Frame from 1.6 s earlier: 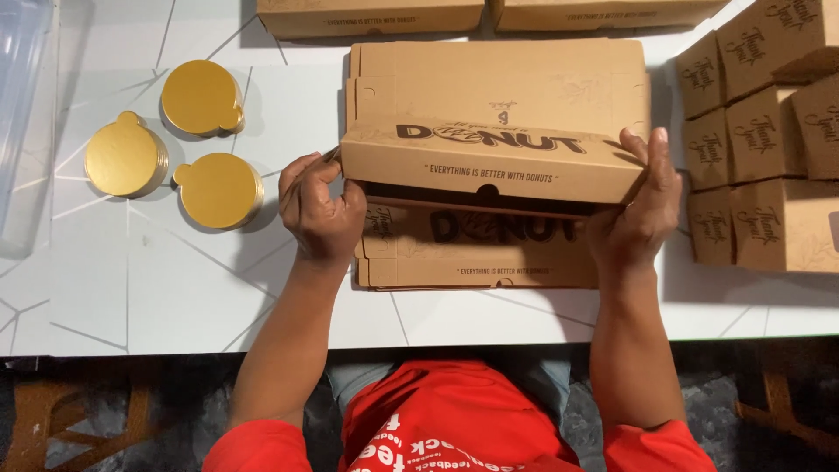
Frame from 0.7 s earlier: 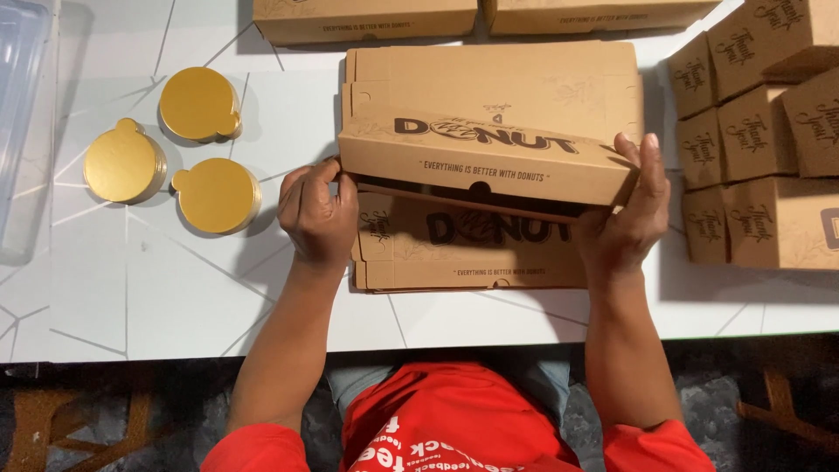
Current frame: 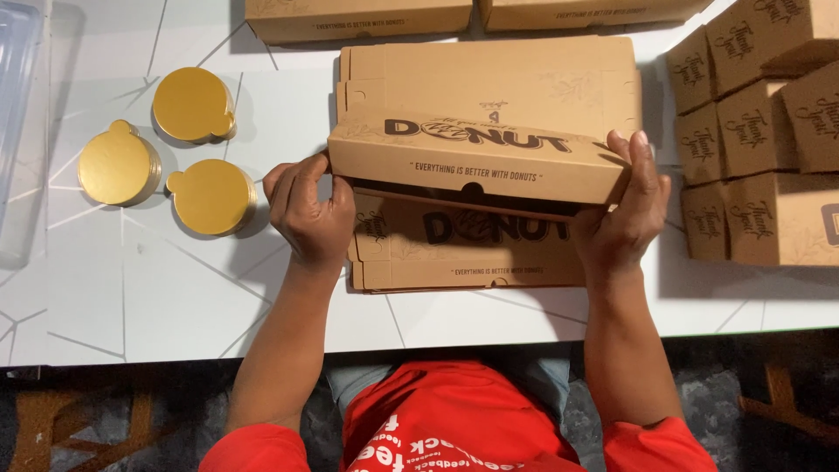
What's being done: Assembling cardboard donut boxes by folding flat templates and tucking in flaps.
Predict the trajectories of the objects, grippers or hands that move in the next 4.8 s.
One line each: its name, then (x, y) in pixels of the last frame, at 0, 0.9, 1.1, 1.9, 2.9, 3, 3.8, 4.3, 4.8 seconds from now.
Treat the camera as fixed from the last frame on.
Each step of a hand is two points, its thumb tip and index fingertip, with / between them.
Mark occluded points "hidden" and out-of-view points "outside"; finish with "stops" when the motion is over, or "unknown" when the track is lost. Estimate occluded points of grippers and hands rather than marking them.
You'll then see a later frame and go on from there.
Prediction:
left hand: (320, 171)/(326, 164) (306, 163)/(324, 172) (306, 174)/(328, 192) (323, 202)/(345, 138) (346, 218)/(367, 180) (354, 215)/(370, 179) (416, 228)/(386, 160) (421, 223)/(426, 126) (424, 224)/(425, 126)
right hand: (611, 175)/(638, 135) (617, 176)/(631, 135) (590, 189)/(639, 132) (616, 184)/(628, 141) (602, 205)/(607, 172) (599, 211)/(605, 175) (556, 210)/(574, 166) (451, 221)/(451, 139) (528, 215)/(545, 134)

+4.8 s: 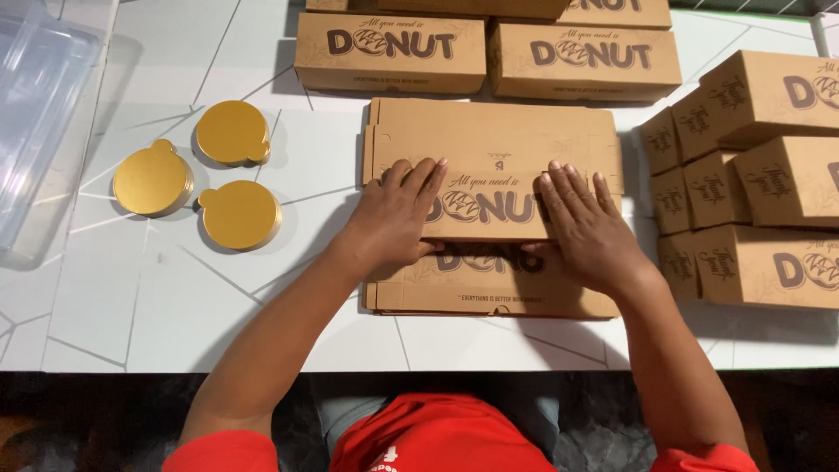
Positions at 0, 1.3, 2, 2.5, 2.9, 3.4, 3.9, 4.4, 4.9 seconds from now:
left hand: (434, 252)/(442, 166) (423, 249)/(438, 164) (418, 249)/(422, 189) (415, 253)/(418, 188) (411, 252)/(409, 181) (413, 256)/(403, 183) (414, 253)/(402, 185) (413, 252)/(401, 183) (402, 257)/(392, 173)
right hand: (528, 250)/(543, 181) (481, 251)/(493, 177) (549, 242)/(566, 192) (553, 242)/(564, 203) (560, 241)/(567, 207) (566, 244)/(571, 208) (569, 245)/(574, 209) stops

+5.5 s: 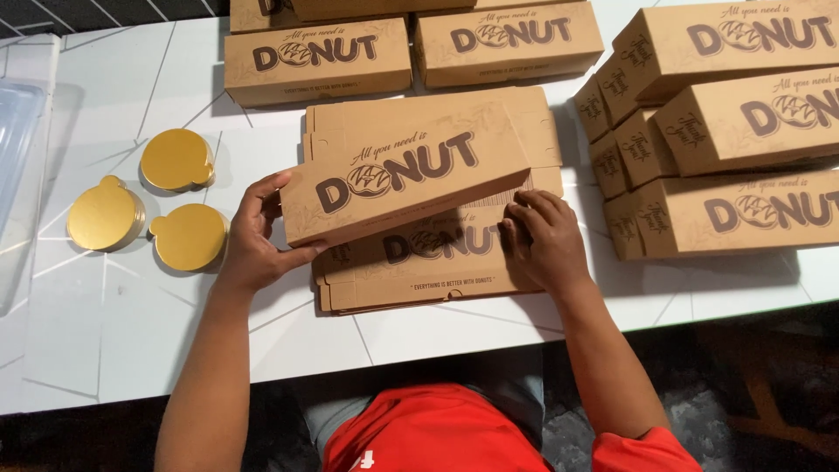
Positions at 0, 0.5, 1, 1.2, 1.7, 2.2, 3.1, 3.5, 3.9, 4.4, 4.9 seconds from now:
folded brown donut box: (400, 170) (461, 169) (480, 171) (524, 176) (722, 226) (802, 203) (758, 204) stops
flat cardboard donut box template: (439, 226) (439, 226) (439, 226) (439, 226) (439, 226) (439, 226) (439, 226) (439, 226) (439, 226) (439, 226) (417, 196)
left hand: (327, 251)/(288, 176) (367, 249)/(337, 164) (382, 250)/(357, 160) (412, 248)/(392, 155) (585, 287)/(582, 175) (703, 266)/(695, 154) (431, 278)/(427, 226) (356, 315)/(349, 255) (353, 313)/(346, 253) (347, 314)/(346, 251) (345, 314)/(343, 268)
right hand: (503, 219)/(508, 206) (501, 228)/(503, 216) (528, 247)/(528, 222) (530, 257)/(529, 214) (530, 234)/(530, 215) (513, 246)/(527, 221) (521, 240)/(529, 220) (515, 268)/(521, 229) (532, 294)/(527, 251) (542, 291)/(526, 258) (537, 259)/(540, 246)

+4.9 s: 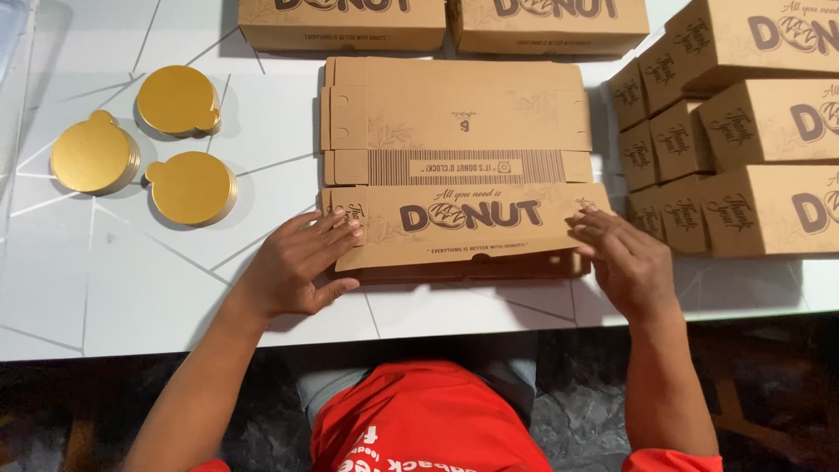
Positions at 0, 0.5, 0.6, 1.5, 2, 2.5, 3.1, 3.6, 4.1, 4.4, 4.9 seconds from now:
flat cardboard donut box template: (461, 168) (473, 136) (471, 131) (448, 147) (444, 156) (444, 149) stops
left hand: (360, 286)/(362, 238) (352, 177)/(359, 157) (321, 151)/(337, 136) (352, 134)/(292, 71) (396, 279)/(397, 243) (387, 234)/(390, 201) (422, 259)/(413, 209) (391, 268)/(370, 208) (439, 263)/(430, 211) (377, 251)/(370, 206) (363, 231)/(381, 217)
right hand: (564, 247)/(567, 234) (592, 257)/(596, 219) (631, 255)/(653, 231) (568, 200)/(576, 192) (503, 273)/(507, 244) (517, 207)/(511, 200) (457, 249)/(458, 208) (497, 257)/(507, 213) (457, 245)/(461, 207) (510, 248)/(514, 208) (518, 241)/(516, 202)

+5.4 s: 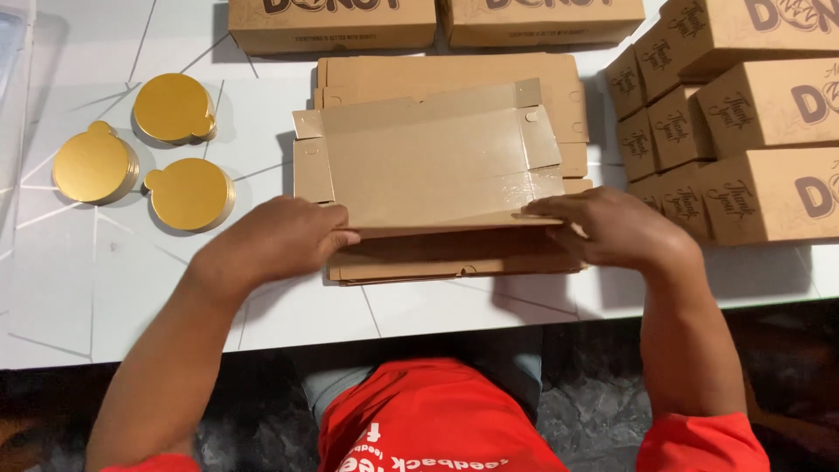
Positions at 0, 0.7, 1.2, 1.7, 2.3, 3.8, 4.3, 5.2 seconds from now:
flat cardboard donut box template: (430, 165) (438, 171) (436, 172) (436, 172) (436, 169) (437, 143) (437, 165) (436, 177)
left hand: (355, 236)/(327, 240) (377, 212)/(361, 162) (430, 222)/(421, 170) (384, 229)/(363, 171) (423, 240)/(398, 168) (408, 196)/(401, 187) (393, 106)/(393, 71) (375, 125)/(382, 111)
right hand: (555, 231)/(530, 216) (535, 185)/(543, 162) (451, 216)/(457, 169) (500, 217)/(516, 168) (472, 227)/(489, 165) (469, 232)/(468, 202) (466, 249)/(471, 225) (500, 120)/(501, 90)

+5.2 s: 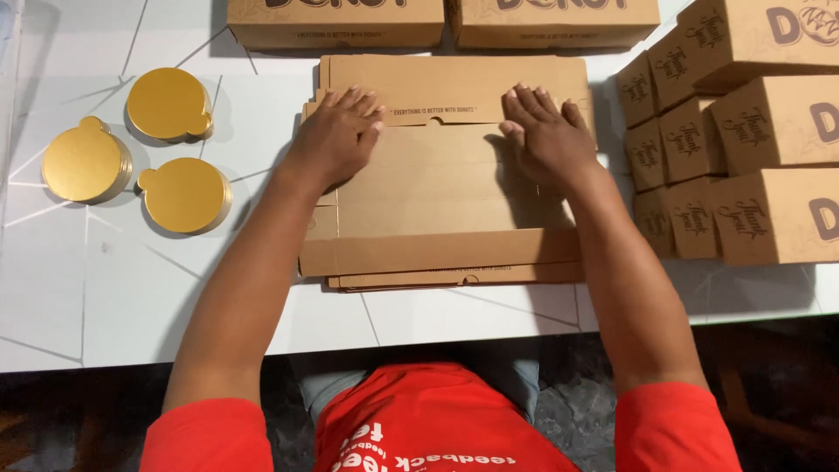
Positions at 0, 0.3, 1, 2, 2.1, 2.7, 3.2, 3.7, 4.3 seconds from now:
flat cardboard donut box template: (439, 181) (440, 179) (440, 197) (439, 205) stops
left hand: (377, 126)/(385, 112) (367, 121)/(344, 118) (356, 167)/(375, 154) (378, 225)/(372, 170) (375, 226)/(370, 171) (375, 235)/(374, 173) (420, 220)/(413, 164) (379, 231)/(366, 171) (381, 230)/(375, 180)
right hand: (507, 125)/(509, 93) (520, 110)/(520, 94) (521, 146)/(506, 153) (516, 215)/(509, 174) (519, 215)/(511, 176) (514, 221)/(510, 180) (438, 222)/(441, 168) (497, 224)/(493, 175) (508, 224)/(510, 173)

